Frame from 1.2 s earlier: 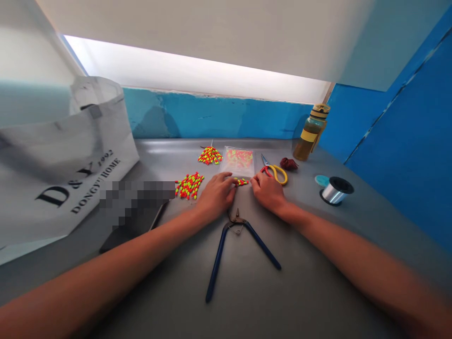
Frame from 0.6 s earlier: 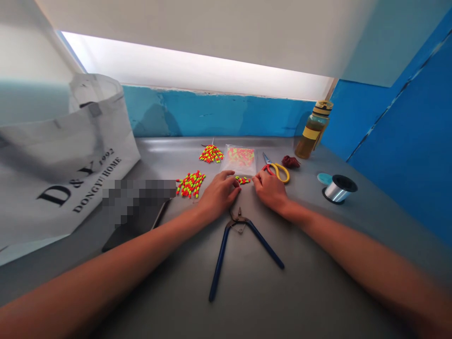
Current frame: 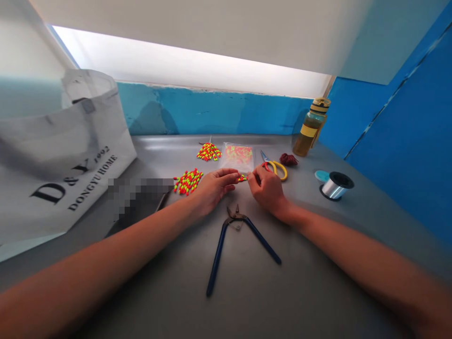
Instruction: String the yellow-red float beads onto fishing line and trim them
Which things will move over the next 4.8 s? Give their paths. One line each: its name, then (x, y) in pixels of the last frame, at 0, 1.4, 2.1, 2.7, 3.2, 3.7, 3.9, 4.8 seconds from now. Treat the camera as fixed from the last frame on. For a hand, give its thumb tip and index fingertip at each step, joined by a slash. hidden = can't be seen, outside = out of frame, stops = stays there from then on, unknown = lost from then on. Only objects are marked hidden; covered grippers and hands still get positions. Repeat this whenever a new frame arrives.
blue-handled pliers: (238, 224) (238, 224) (238, 224) (238, 224) (238, 224) (236, 215) (238, 204) (237, 204)
yellow-red float bead: hidden (240, 175) (238, 178) (238, 180) (248, 166) (247, 166) (246, 169) (244, 177)
left hand: (241, 177)/(238, 174) (239, 174)/(238, 173) (238, 174)/(237, 172) (241, 176)/(239, 171) (239, 199)/(231, 200) (231, 215)/(218, 220) (235, 197)/(226, 201) (246, 174)/(241, 176)
right hand: (250, 174)/(254, 183) (245, 184)/(244, 190) (243, 184)/(244, 191) (240, 187)/(241, 193) (244, 178)/(246, 185) (243, 178)/(245, 185) (241, 179)/(243, 184) (238, 182)/(241, 188)

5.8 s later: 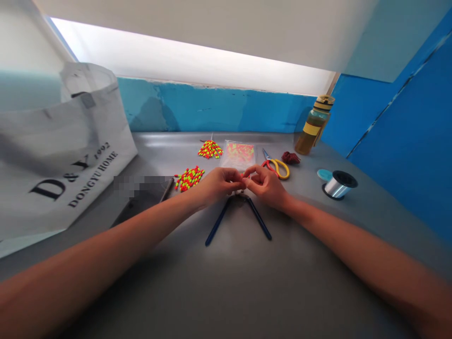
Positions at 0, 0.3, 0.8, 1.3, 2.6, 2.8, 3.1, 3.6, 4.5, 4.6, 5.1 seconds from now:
left hand: (249, 185)/(243, 188) (248, 188)/(242, 191) (247, 189)/(242, 193) (246, 190)/(241, 194) (247, 192)/(246, 189) (248, 193)/(251, 187) (249, 192)/(253, 179) (248, 191)/(251, 180) (247, 192)/(250, 183) (247, 193)/(249, 184) (246, 195)/(246, 190)
right hand: (243, 182)/(245, 180) (241, 183)/(245, 183) (242, 187)/(245, 185) (243, 189)/(245, 187) (244, 190)/(244, 189) (242, 189)/(243, 187) (241, 189)/(244, 188) (240, 188)/(243, 188) (240, 190)/(242, 189) (240, 190)/(243, 190) (239, 193)/(242, 194)

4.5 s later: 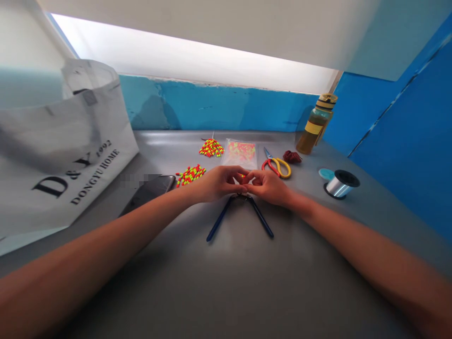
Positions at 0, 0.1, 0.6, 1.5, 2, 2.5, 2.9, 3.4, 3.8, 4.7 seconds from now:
blue-handled pliers: (241, 200) (241, 200) (241, 200) (241, 200) (241, 200) (241, 200) (241, 200) (241, 200) (241, 200) (253, 193)
left hand: (249, 191)/(251, 182) (248, 191)/(251, 182) (247, 194)/(248, 188) (247, 193)/(247, 189) (247, 173)/(246, 168) (242, 165)/(240, 162) (240, 169)/(238, 166) (240, 172)/(238, 170) stops
right hand: (241, 189)/(244, 188) (241, 189)/(244, 189) (241, 192)/(244, 193) (242, 190)/(244, 191) (246, 173)/(243, 173) (246, 178)/(246, 184) (258, 194)/(263, 199) (260, 188)/(266, 194) (265, 191)/(282, 195) (264, 189)/(268, 193)

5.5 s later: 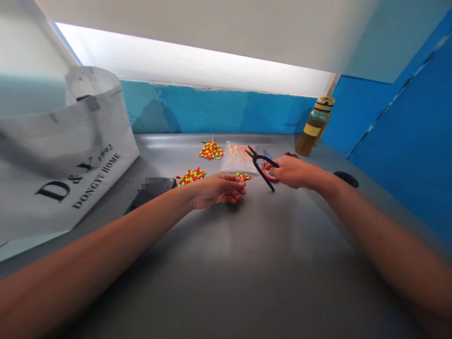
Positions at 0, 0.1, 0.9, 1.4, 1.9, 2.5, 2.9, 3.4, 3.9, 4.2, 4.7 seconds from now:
blue-handled pliers: (260, 164) (259, 165) (259, 175) (258, 177) (257, 177) (258, 182) (261, 179) stops
left hand: (249, 188)/(244, 187) (249, 188)/(244, 187) (245, 185)/(243, 184) (244, 184)/(242, 183) (244, 179)/(244, 181) (245, 181)/(245, 184) (253, 188)/(250, 191) (252, 193)/(252, 188) (256, 201)/(249, 199) (255, 202)/(248, 199) (262, 216)/(252, 210)
right hand: (267, 173)/(272, 180) (265, 176)/(270, 182) (259, 185)/(256, 180) (258, 189)/(261, 188) (249, 183)/(259, 192) (250, 177)/(258, 191) (253, 169)/(257, 185) (254, 168)/(255, 184) (258, 165)/(256, 181) stops

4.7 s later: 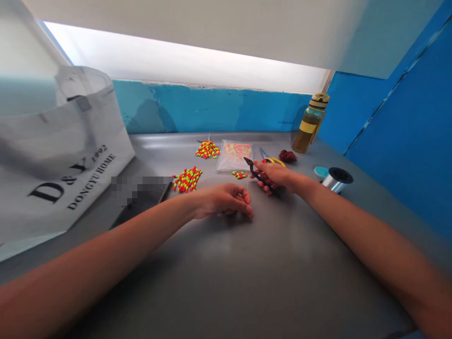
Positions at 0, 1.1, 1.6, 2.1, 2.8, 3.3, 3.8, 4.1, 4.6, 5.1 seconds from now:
left hand: (257, 213)/(248, 207) (239, 187)/(242, 178) (240, 186)/(241, 182) (238, 181)/(239, 183) (238, 170)/(238, 173) (243, 174)/(239, 178) (244, 173)/(240, 177) (242, 171)/(240, 176) (239, 174)/(237, 179) (234, 170)/(234, 172)
right hand: (254, 162)/(254, 177) (253, 163)/(252, 178) (253, 163)/(252, 178) (251, 167)/(252, 179) (247, 178)/(258, 187) (246, 179)/(257, 187) (246, 179)/(257, 187) (246, 179)/(257, 187) (245, 188)/(257, 189) (244, 184)/(257, 189)

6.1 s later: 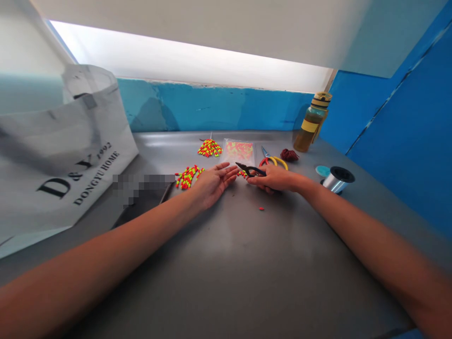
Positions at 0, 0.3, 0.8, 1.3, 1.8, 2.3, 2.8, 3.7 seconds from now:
left hand: (229, 174)/(229, 163) (226, 165)/(227, 165) (228, 178)/(231, 163) (228, 163)/(230, 167) (231, 166)/(233, 165) (232, 170)/(234, 163) (231, 165)/(231, 165) (230, 163)/(229, 163)
right hand: (247, 183)/(260, 188) (247, 185)/(260, 189) (247, 185)/(261, 189) (247, 186)/(261, 189) (247, 186)/(260, 189) (248, 186)/(260, 189) (246, 190)/(255, 190) (247, 190)/(248, 188)

